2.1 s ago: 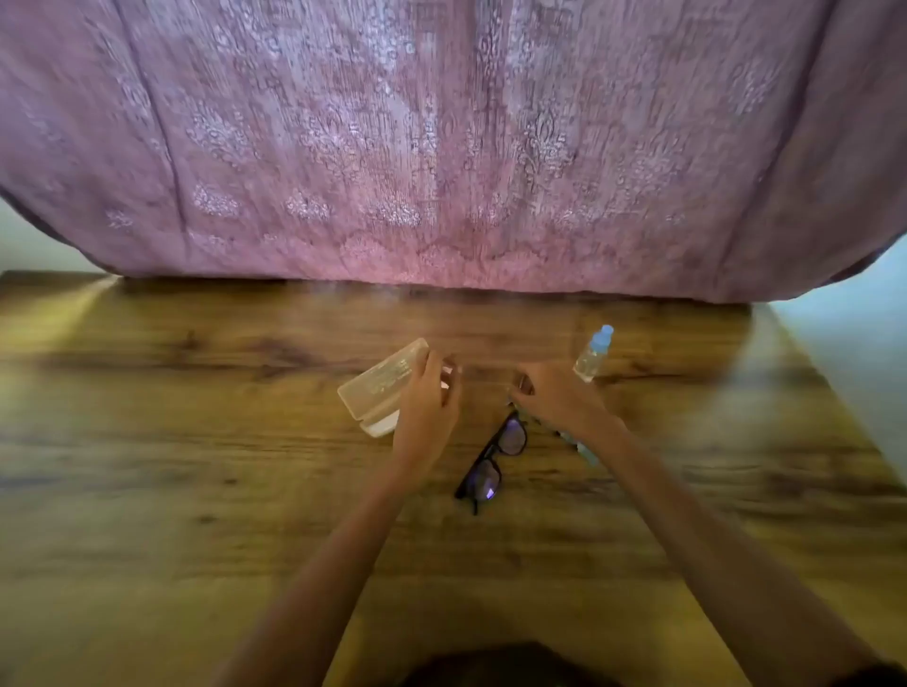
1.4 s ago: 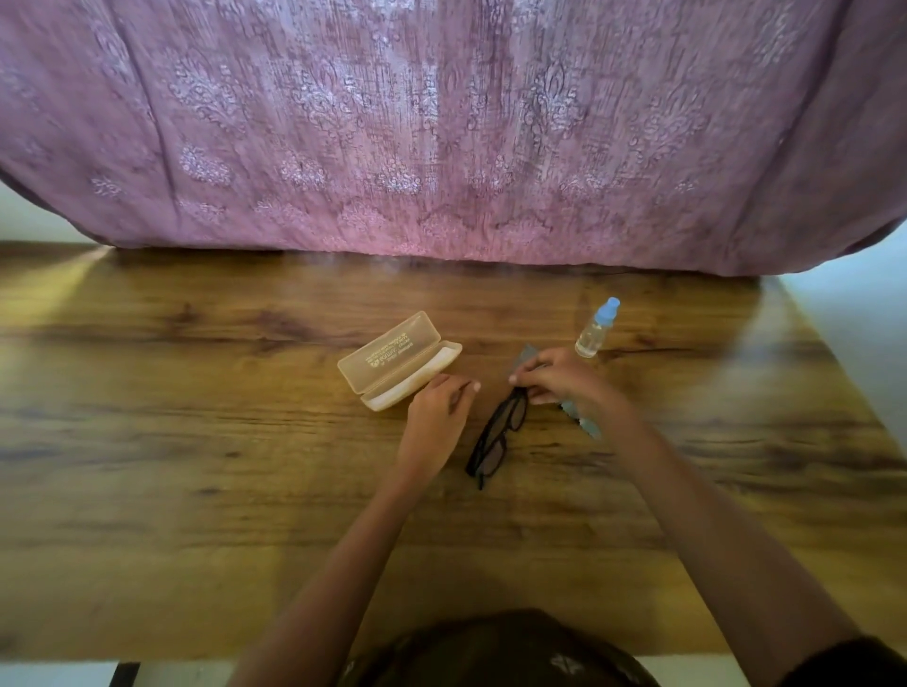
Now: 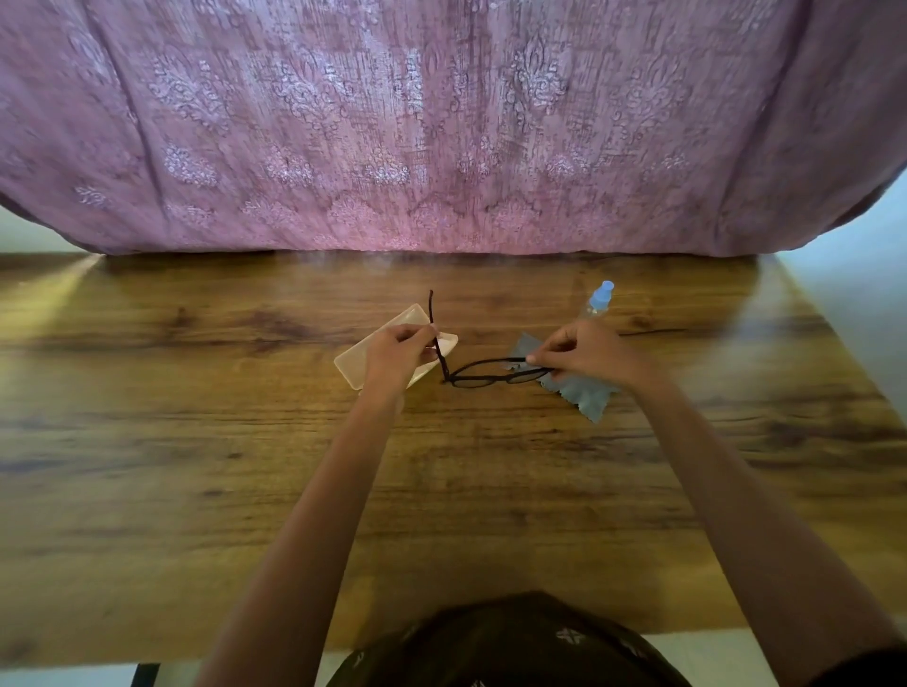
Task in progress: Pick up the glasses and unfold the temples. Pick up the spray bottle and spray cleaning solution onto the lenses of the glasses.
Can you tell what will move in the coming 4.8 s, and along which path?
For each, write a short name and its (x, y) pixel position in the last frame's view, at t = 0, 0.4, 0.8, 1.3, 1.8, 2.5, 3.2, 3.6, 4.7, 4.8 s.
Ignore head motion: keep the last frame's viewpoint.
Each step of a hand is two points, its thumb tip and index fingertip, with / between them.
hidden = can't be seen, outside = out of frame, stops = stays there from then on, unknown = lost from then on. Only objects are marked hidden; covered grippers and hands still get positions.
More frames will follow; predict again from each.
black-framed glasses: (499, 374) (502, 369) (511, 339) (523, 323) (531, 281) (522, 309) (499, 321) (514, 311) (497, 317) (494, 320)
small clear spray bottle with blue top: (597, 306) (597, 306) (597, 306) (597, 306) (598, 307) (619, 305) (520, 343) (512, 351) (560, 324) (554, 330)
left hand: (434, 327)/(436, 332) (435, 321)/(436, 332) (440, 331)/(458, 313) (439, 316)/(462, 302) (451, 302)/(459, 286) (460, 332)/(461, 320) (449, 339)/(457, 323) (450, 340)/(456, 325) (436, 347)/(441, 323) (434, 352)/(437, 326)
right hand: (529, 358)/(534, 365) (542, 336)/(541, 337) (552, 312)/(552, 322) (551, 304)/(554, 310) (590, 305)/(613, 280) (601, 315)/(620, 278) (496, 360)/(499, 311) (491, 376)/(490, 320) (530, 340)/(544, 289) (520, 350)/(535, 297)

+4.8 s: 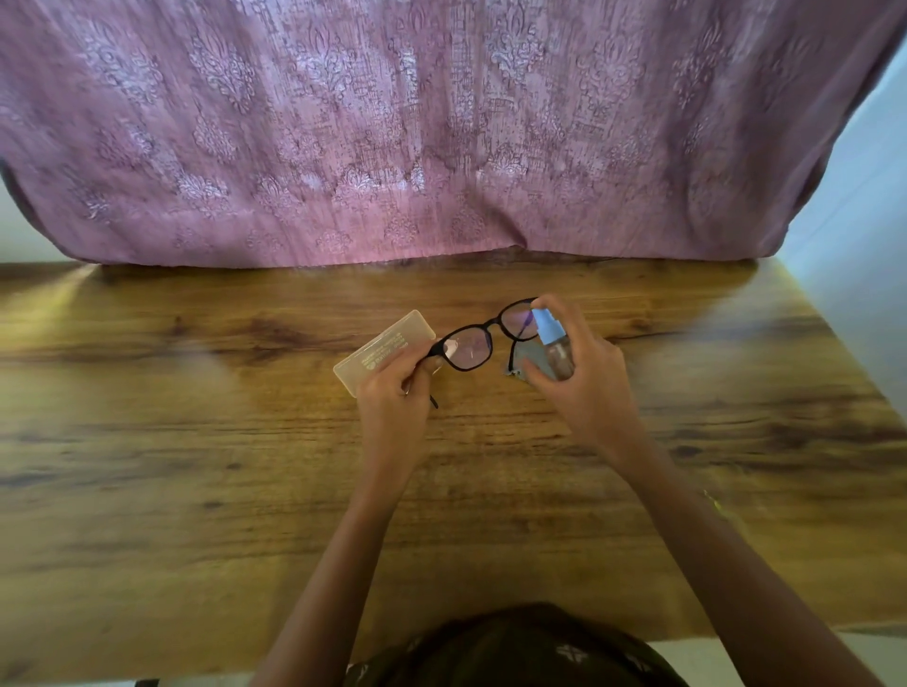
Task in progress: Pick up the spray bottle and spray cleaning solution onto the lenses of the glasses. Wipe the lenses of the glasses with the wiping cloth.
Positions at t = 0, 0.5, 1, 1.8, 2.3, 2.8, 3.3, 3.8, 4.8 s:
small clear spray bottle with blue top: (554, 341) (551, 334) (582, 323) (597, 323) stops
grey wiping cloth: (531, 357) (531, 357) (531, 357) (531, 357) (558, 371) (558, 382) (500, 370) (474, 376) (486, 385)
right hand: (519, 357)/(534, 303) (515, 352)/(532, 300) (562, 328)/(571, 288) (580, 331)/(597, 320) (580, 397)/(593, 392) (553, 367)/(559, 363) (495, 331)/(501, 322) (471, 368)/(470, 337) (481, 363)/(471, 338)

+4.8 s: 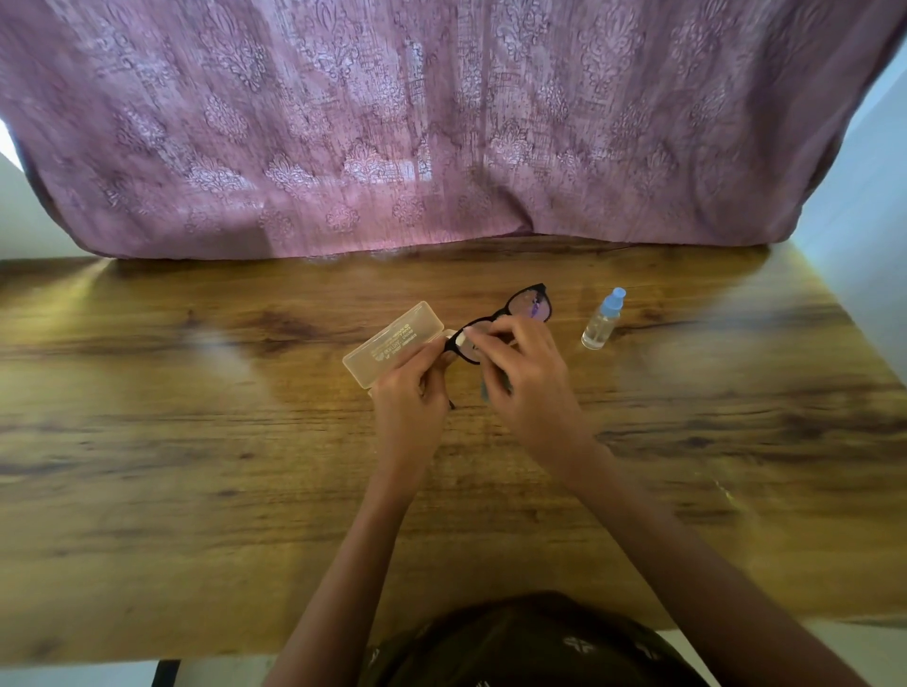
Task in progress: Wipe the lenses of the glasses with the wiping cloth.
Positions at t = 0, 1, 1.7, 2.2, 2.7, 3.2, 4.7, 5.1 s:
grey wiping cloth: (489, 371) (483, 390) (488, 376) (481, 379) (492, 381) (494, 378) (496, 372) (476, 389)
right hand: (489, 353)/(478, 328) (489, 358)/(478, 331) (489, 341)/(484, 320) (483, 345)/(476, 322) (496, 350)/(489, 325) (498, 346)/(491, 323) (500, 335)/(491, 316) (475, 358)/(467, 335)

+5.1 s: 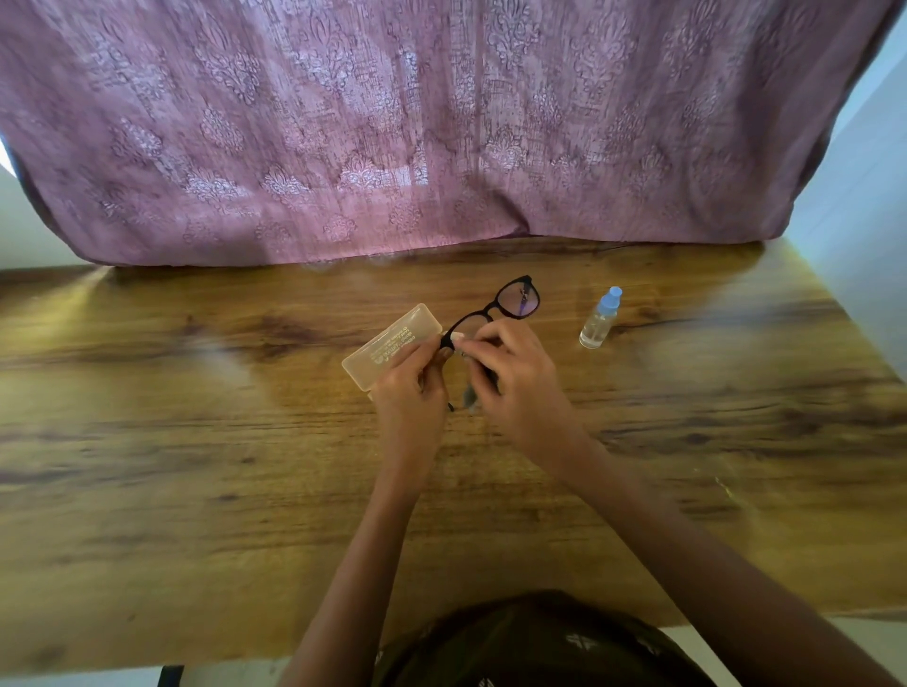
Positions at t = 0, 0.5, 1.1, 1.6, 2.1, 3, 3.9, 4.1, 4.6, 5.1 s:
black-framed glasses: (493, 307) (494, 307) (490, 312) (493, 324) (500, 330) (498, 334) stops
grey wiping cloth: (473, 388) (478, 383) (540, 338) (536, 341) (542, 351) (520, 357) (513, 352) (510, 358) (529, 359) (527, 358)
left hand: (439, 354)/(440, 331) (439, 355)/(440, 332) (437, 358)/(428, 335) (457, 335)/(468, 343) (491, 322)/(503, 353) (491, 327)/(498, 358) (490, 328)/(501, 356) (491, 329)/(500, 355) (487, 325)/(501, 355) (484, 325)/(499, 354)
right hand: (473, 358)/(464, 336) (477, 349)/(468, 330) (554, 293)/(548, 278) (536, 310)/(539, 299) (539, 319)/(538, 300) (525, 332)/(516, 314) (518, 330)/(510, 313) (519, 327)/(513, 311) (538, 327)/(531, 310) (536, 326)/(527, 308)

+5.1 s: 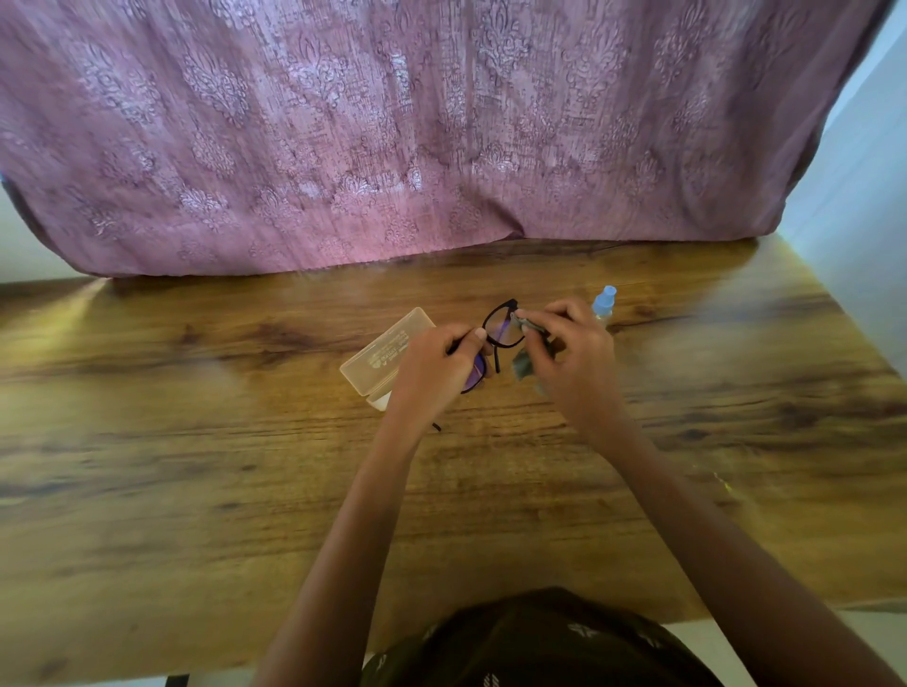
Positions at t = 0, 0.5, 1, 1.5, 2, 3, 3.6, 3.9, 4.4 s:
grey wiping cloth: (523, 358) (507, 371) (514, 358) (520, 354) (509, 366) (514, 361) (514, 364) (512, 364) (506, 368)
right hand: (531, 327)/(522, 309) (516, 342)/(504, 323) (523, 329)/(511, 311) (530, 318)/(519, 302) (517, 339)/(506, 321) (524, 319)/(515, 301) (523, 334)/(514, 316) (520, 333)/(508, 315) (516, 337)/(502, 318)

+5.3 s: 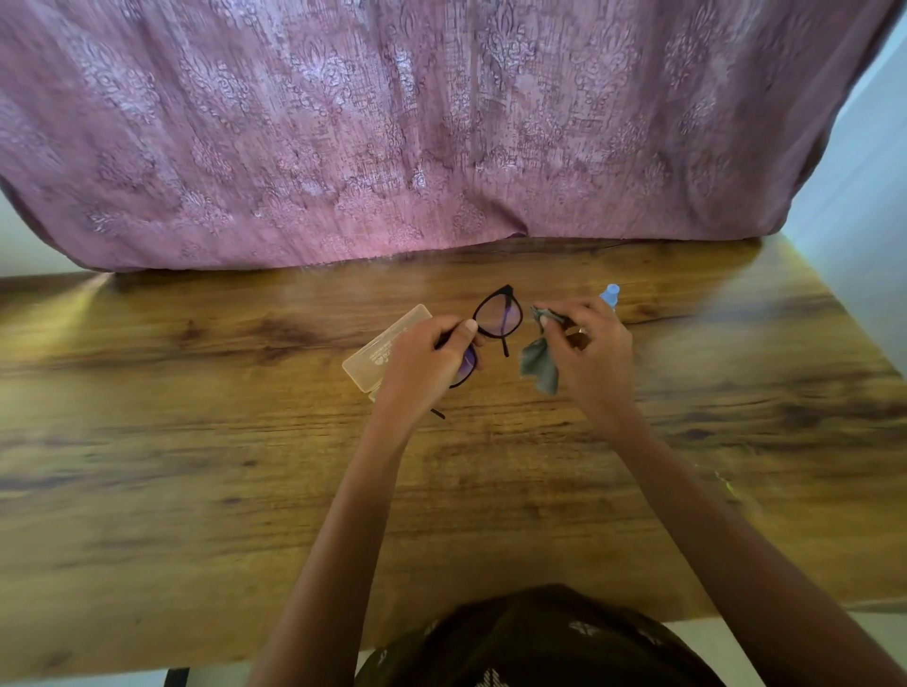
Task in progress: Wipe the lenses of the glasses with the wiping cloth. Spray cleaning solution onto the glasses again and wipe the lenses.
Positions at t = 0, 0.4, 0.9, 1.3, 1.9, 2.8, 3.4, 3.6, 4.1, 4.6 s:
black-framed glasses: (480, 330) (473, 329) (463, 336) (465, 336) (455, 332) (463, 335) (483, 328) (486, 327) stops
small clear spray bottle with blue top: (609, 297) (609, 297) (609, 297) (609, 297) (609, 297) (599, 312) (486, 361) (478, 361) stops
grey wiping cloth: (540, 358) (543, 396) stops
left hand: (470, 319)/(487, 349) (463, 320)/(483, 347) (453, 333)/(476, 342) (452, 324)/(448, 303) (418, 321)/(419, 315) (408, 341)/(408, 338) (421, 363)/(431, 341) stops
right hand: (548, 318)/(542, 303) (542, 362)/(535, 349) (519, 274)/(498, 289) (460, 306)/(460, 309) (520, 317)/(518, 325) (582, 312)/(608, 286) (474, 377)/(475, 326) (455, 383)/(462, 325) (458, 383)/(460, 327) (463, 384)/(468, 326)

